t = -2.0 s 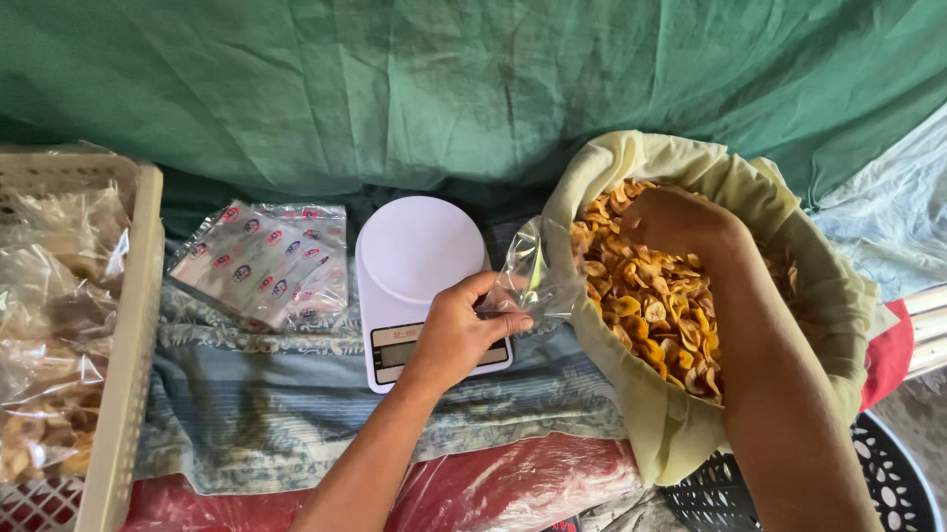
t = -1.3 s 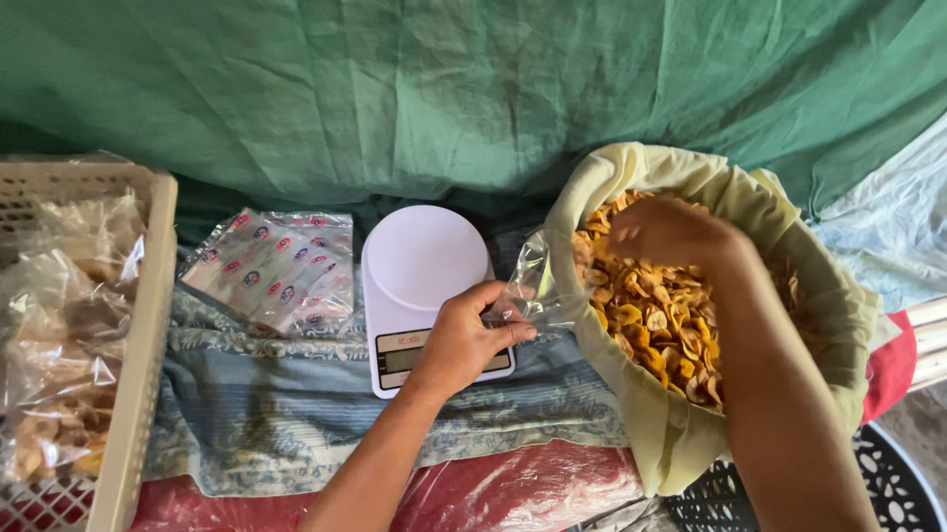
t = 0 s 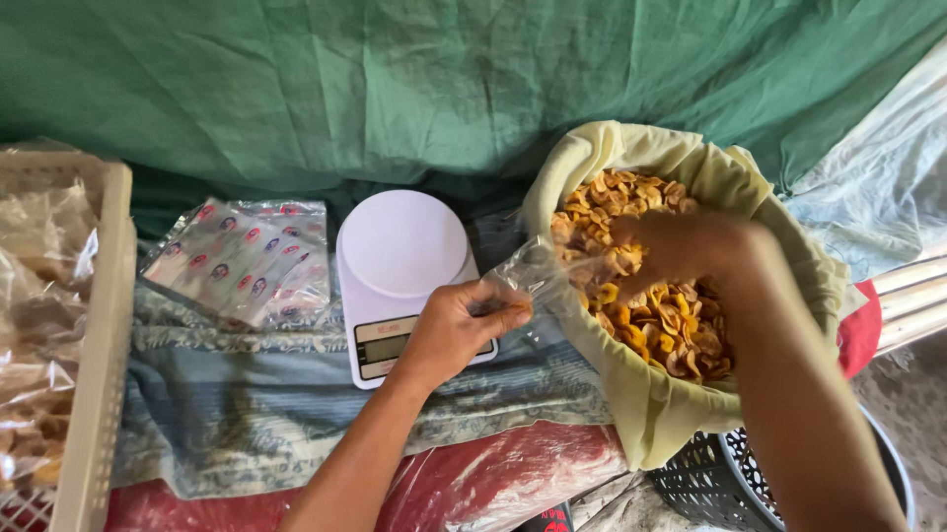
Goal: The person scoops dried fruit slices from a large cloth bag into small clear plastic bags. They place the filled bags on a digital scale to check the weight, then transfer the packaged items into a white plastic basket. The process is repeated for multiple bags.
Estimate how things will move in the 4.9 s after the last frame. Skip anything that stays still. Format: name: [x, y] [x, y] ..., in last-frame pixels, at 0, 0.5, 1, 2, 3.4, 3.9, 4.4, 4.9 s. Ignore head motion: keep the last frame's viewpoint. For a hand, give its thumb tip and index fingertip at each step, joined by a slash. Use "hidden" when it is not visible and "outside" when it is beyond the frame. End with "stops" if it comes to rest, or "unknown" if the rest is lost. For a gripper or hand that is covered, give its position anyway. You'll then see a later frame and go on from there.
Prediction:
small clear plastic bag: [539, 281] [543, 273] [543, 273] [544, 273] [529, 278] [513, 275] [543, 278] [543, 274]
right hand: [624, 297]/[616, 253] [637, 276]/[639, 203] [642, 271]/[634, 205] [611, 244]/[602, 230] [548, 272]/[542, 260] [543, 280]/[536, 268] [621, 260]/[598, 244] [639, 216]/[635, 200]

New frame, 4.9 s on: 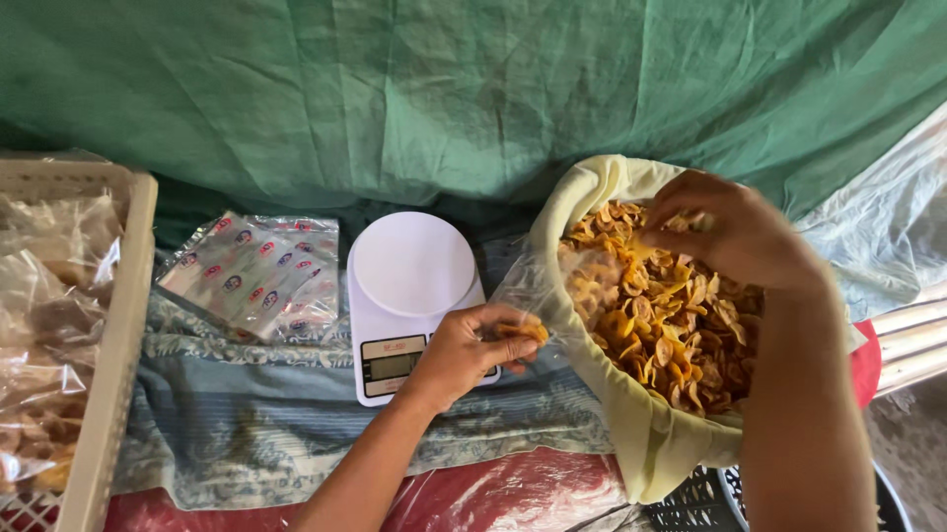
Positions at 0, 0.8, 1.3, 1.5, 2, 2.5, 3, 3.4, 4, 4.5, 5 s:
small clear plastic bag: [550, 296] [546, 297] [550, 300] [549, 301] [544, 301] [542, 294] [526, 285] [534, 296] [547, 305] [550, 307] [536, 303]
dried fruit slice: [639, 241] [632, 225] [626, 224] [565, 259] [557, 267] [541, 303] hidden hidden hidden hidden hidden
left hand: [529, 345]/[536, 324] [529, 343]/[533, 321] [533, 346]/[538, 327] [535, 348]/[541, 328] [534, 347]/[539, 326] [524, 325]/[530, 314] [527, 336]/[525, 279] [529, 342]/[534, 299] [530, 353]/[537, 316] stops
right hand: [647, 243]/[644, 227] [640, 241]/[633, 224] [642, 223]/[645, 205] [588, 258]/[590, 235] [572, 270]/[575, 251] [591, 321]/[575, 289] [580, 287]/[576, 273] [585, 305]/[568, 283] [616, 265]/[603, 246] [641, 223]/[637, 212] [554, 270]/[534, 261]

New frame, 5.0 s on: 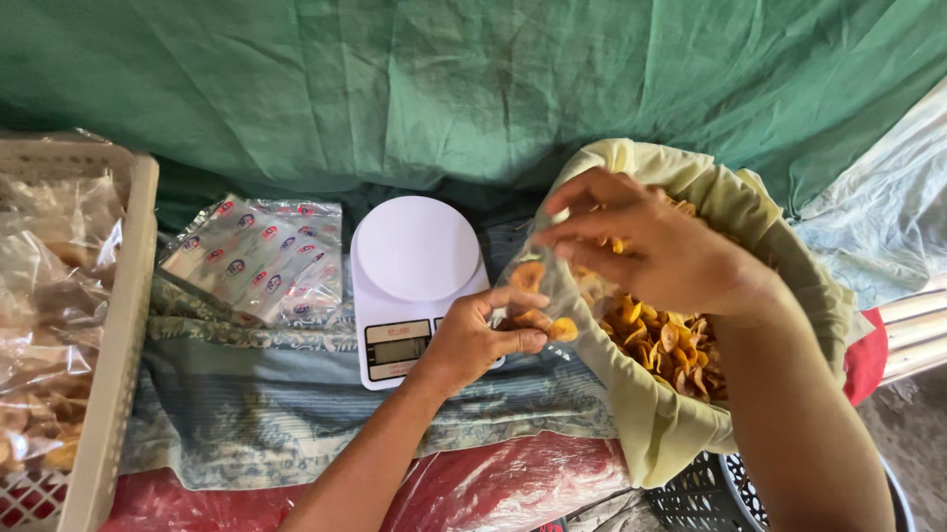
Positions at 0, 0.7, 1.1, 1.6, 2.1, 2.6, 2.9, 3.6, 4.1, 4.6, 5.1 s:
small clear plastic bag: [542, 293] [557, 294] [557, 290] [559, 290] [551, 289] [549, 291] [564, 293] [562, 293] [551, 281] [555, 283] [559, 283]
left hand: [542, 342]/[546, 304] [540, 335]/[546, 305] [539, 331]/[545, 304] [539, 337]/[541, 306] [546, 339]/[541, 302] [546, 331]/[553, 303] [547, 332]/[551, 303] [539, 321]/[544, 305] [538, 328]/[537, 305] [535, 320]/[536, 295] [536, 320]/[540, 298]
right hand: [562, 258]/[543, 249] [637, 253]/[649, 248] [650, 256]/[648, 253] [678, 230]/[678, 208] [581, 269]/[558, 250] [591, 293]/[578, 261] [628, 288]/[629, 275] [639, 316]/[632, 299] [704, 219]/[696, 201] [589, 270]/[577, 260] [623, 267]/[609, 239]

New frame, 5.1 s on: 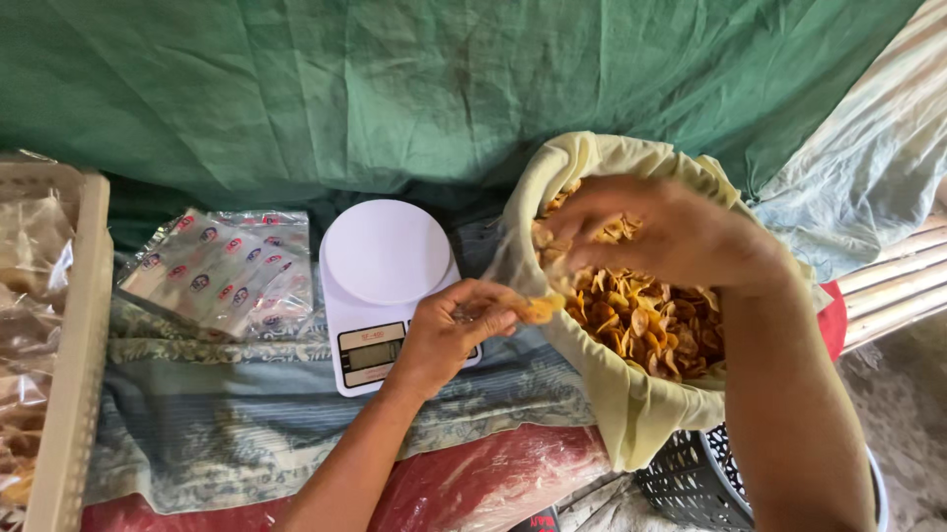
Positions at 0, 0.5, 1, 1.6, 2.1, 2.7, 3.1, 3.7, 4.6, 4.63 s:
small clear plastic bag: [527, 281] [525, 274] [517, 275] [510, 281] [518, 284] [515, 272] stops
right hand: [582, 260]/[569, 235] [589, 291]/[597, 272] [629, 230]/[619, 215] [521, 267]/[490, 262] [536, 273]/[517, 252] [583, 258]/[595, 241] [603, 231]/[606, 225] [539, 261]/[519, 258] [585, 268]/[603, 255] [586, 267]/[599, 253]

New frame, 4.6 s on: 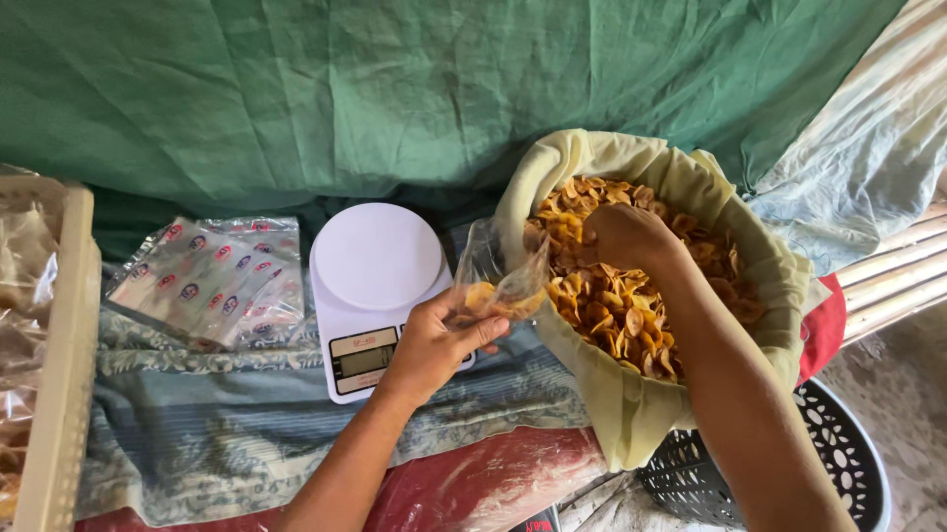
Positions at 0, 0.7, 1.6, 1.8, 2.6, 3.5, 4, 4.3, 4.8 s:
right hand: [581, 262]/[595, 248] [573, 237]/[576, 212] [528, 276]/[523, 271] [549, 279]/[543, 270] [614, 347]/[619, 275] [587, 263]/[583, 242] [593, 244]/[589, 235] [589, 227]/[582, 210] [516, 277]/[503, 258]

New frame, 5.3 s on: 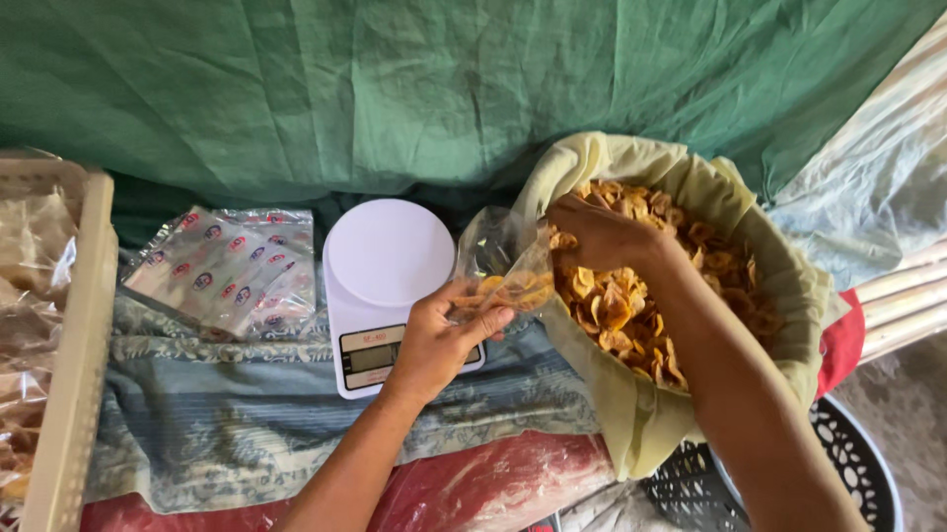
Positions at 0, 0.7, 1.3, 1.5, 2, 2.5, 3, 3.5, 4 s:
right hand: [549, 254]/[540, 226] [567, 257]/[581, 237] [578, 252]/[578, 240] [587, 237]/[585, 229] [561, 214]/[553, 199] [528, 267]/[511, 255] [518, 280]/[513, 271] [575, 251]/[572, 237] [585, 240]/[569, 236]

